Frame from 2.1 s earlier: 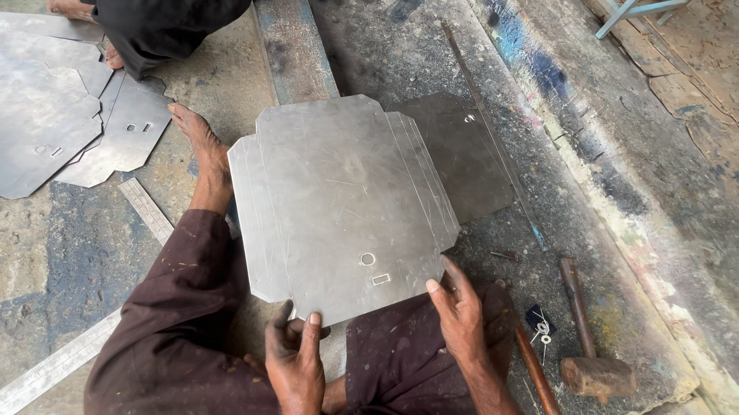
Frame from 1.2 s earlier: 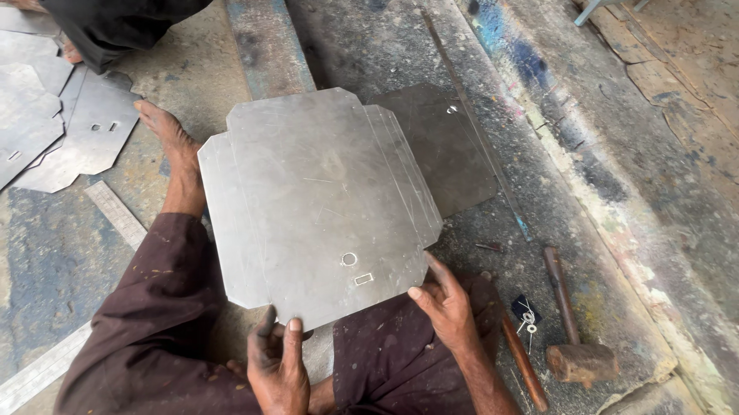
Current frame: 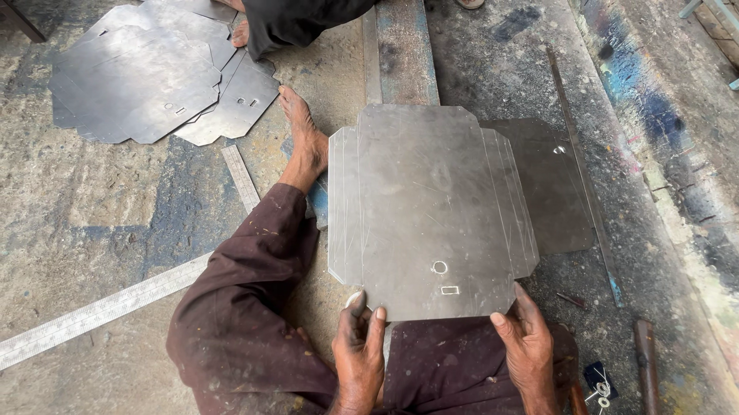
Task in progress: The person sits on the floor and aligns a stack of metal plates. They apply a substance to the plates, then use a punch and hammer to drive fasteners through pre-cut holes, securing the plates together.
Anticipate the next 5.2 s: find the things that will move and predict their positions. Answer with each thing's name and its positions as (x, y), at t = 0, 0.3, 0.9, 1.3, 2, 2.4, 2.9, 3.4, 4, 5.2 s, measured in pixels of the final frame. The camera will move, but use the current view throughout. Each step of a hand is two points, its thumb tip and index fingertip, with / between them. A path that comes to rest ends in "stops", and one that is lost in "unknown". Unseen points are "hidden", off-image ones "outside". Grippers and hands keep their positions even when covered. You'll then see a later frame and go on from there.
notched silver metal plate stack: (428, 210) (429, 210) (432, 212) (432, 213) (431, 217) (429, 221) (420, 219) (416, 219) (394, 222) (387, 221)
left hand: (379, 313)/(365, 299) (351, 304)/(340, 285) (361, 296)/(345, 253) (363, 299)/(347, 259) (362, 303)/(345, 263) (358, 334)/(352, 318) (371, 336)/(350, 320) (360, 342)/(339, 327) (326, 345)/(307, 321) (314, 346)/(301, 328)
right hand: (497, 314)/(513, 287) (498, 313)/(515, 287) (507, 320)/(522, 292) (511, 322)/(525, 295) (511, 329)/(528, 298) (514, 330)/(523, 303) (506, 333)/(516, 306) (501, 336)/(509, 309) (488, 345)/(498, 318) (475, 353)/(493, 318)

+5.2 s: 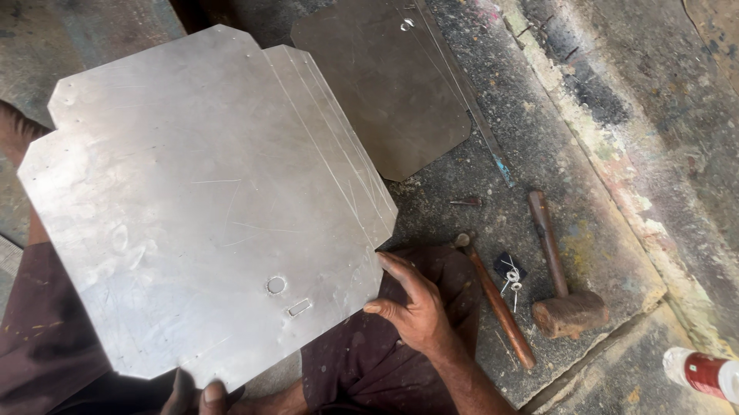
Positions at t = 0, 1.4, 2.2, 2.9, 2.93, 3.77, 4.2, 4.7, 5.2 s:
notched silver metal plate stack: (210, 203) (222, 196) (232, 186) stops
thin applicator stick: hidden hidden hidden hidden hidden (279, 304) (285, 300) (289, 298) (291, 291)
left hand: (210, 371)/(194, 352) (225, 356)/(213, 340) outside outside outside outside outside stops
right hand: (369, 308)/(380, 257) (379, 281)/(388, 232) (359, 326)/(352, 311) (289, 314)/(288, 299) (289, 314)/(288, 300) (278, 310)/(279, 301) (282, 306)/(285, 297) (287, 304)/(294, 291) (287, 298)/(291, 285)

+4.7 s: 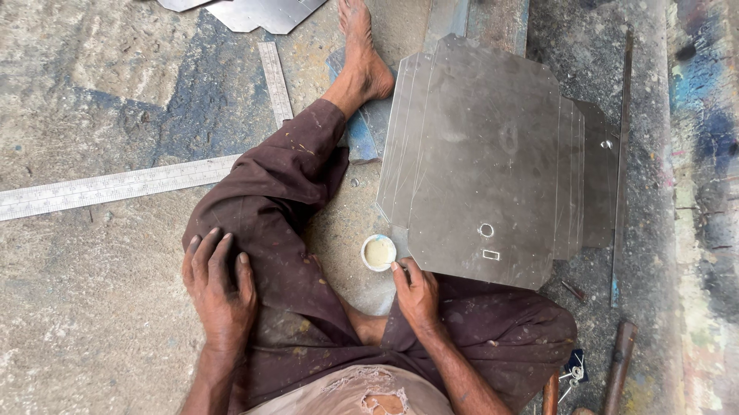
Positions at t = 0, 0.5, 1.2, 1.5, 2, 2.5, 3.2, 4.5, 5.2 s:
thin applicator stick: (397, 264) (401, 260) (401, 258) (410, 280) (534, 329) (512, 264) (506, 269) stops
left hand: (243, 257)/(229, 237) (245, 256)/(231, 235) (244, 255)/(230, 234) (246, 254)/(228, 235) (458, 199)/(463, 168) (501, 183)/(499, 161) stops
right hand: (395, 267)/(402, 262) (397, 263)/(401, 257) (397, 261)/(401, 256) (403, 276)/(404, 271) (535, 337)/(541, 336) (515, 266)/(517, 259) (510, 270)/(514, 265) (518, 273)/(523, 268) (507, 271)/(511, 266)

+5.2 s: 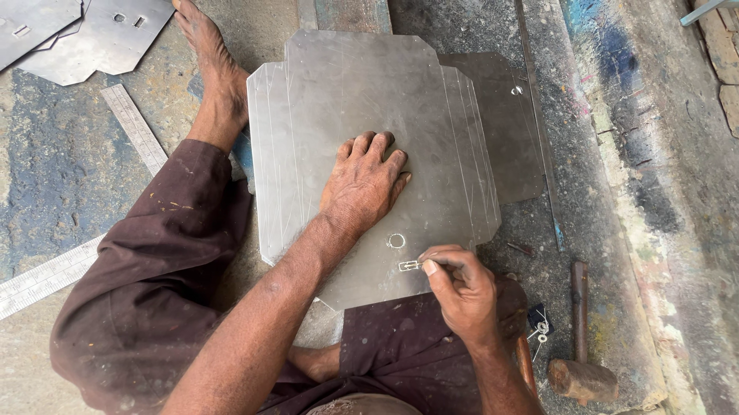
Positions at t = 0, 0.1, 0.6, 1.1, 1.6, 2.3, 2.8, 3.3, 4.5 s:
thin applicator stick: (430, 265) (428, 265) (418, 268) (418, 242) (415, 243) (416, 238) hidden hidden hidden
left hand: (407, 177)/(398, 156) (407, 177)/(398, 156) (407, 176)/(398, 155) (407, 177)/(398, 156) (407, 176)/(398, 155) (406, 179)/(398, 157) (313, 63)/outside (404, 160)/(395, 119) (417, 163)/(412, 142)
right hand: (429, 266)/(431, 261) (427, 268)/(429, 262) (416, 272)/(420, 264) (421, 247)/(422, 240) (414, 248)/(415, 240) (421, 243)/(421, 236) (384, 162)/(392, 159) (316, 249)/(324, 240) (325, 285)/(327, 277)

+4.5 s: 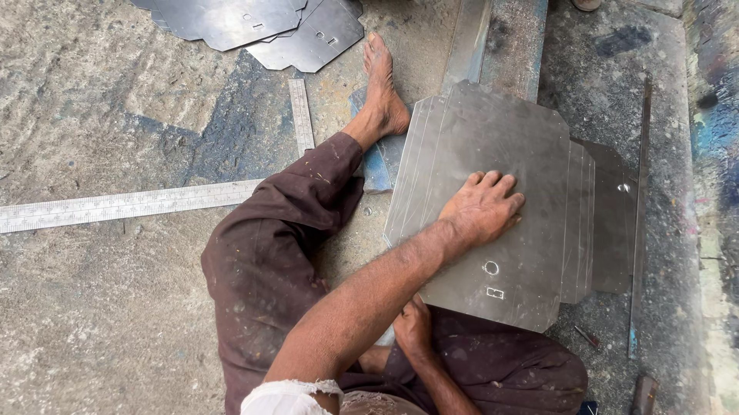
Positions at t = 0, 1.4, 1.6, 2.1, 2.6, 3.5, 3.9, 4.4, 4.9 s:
thin applicator stick: hidden hidden (453, 362) (505, 273) (505, 274) (508, 276) stops
right hand: (388, 298)/(391, 292) (407, 329)/(412, 323) (461, 369)/(468, 367) (512, 275)/(513, 268) (509, 277)/(509, 271) (513, 281)/(516, 274) (503, 284)/(505, 276) stops

